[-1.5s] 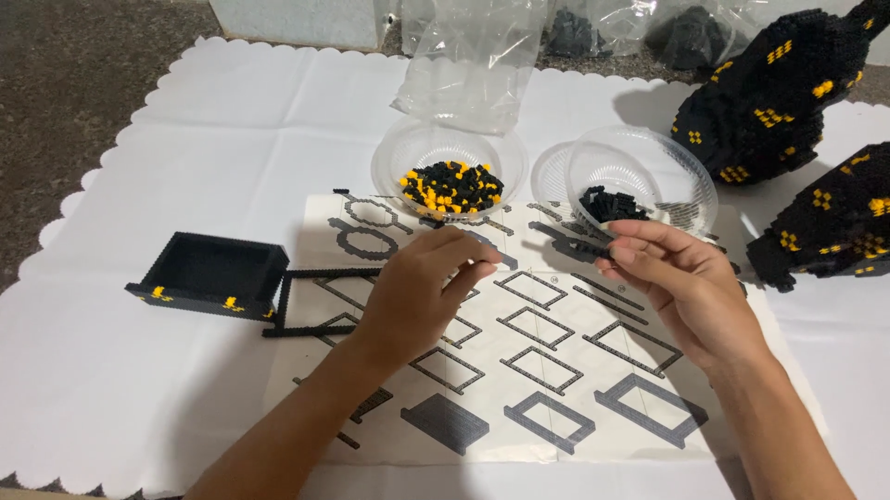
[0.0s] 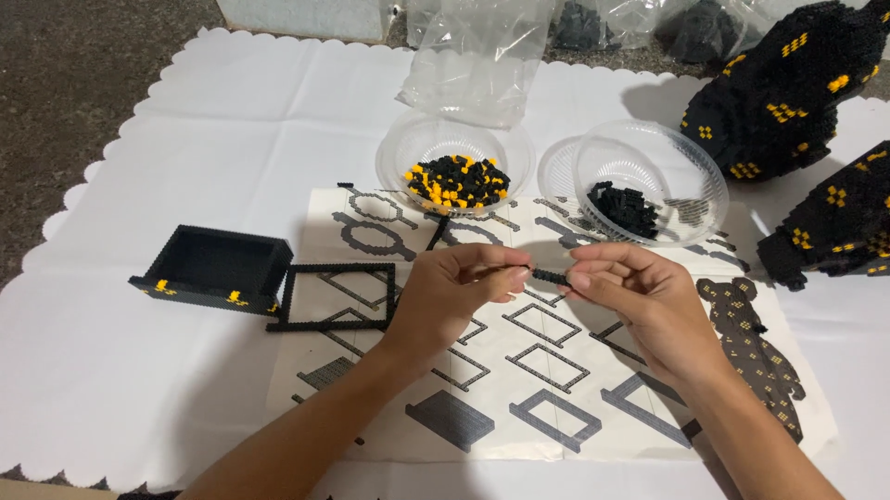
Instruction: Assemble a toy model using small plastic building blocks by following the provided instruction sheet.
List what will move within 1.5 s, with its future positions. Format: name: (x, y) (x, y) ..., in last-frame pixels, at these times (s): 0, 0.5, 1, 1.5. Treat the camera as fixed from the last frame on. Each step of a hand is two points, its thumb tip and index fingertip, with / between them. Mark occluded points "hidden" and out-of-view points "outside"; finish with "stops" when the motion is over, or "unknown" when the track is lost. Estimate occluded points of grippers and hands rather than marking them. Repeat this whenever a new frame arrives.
right hand: (578, 282)/(573, 255) (555, 294)/(552, 268) (557, 295)/(562, 265) (556, 296)/(561, 267)

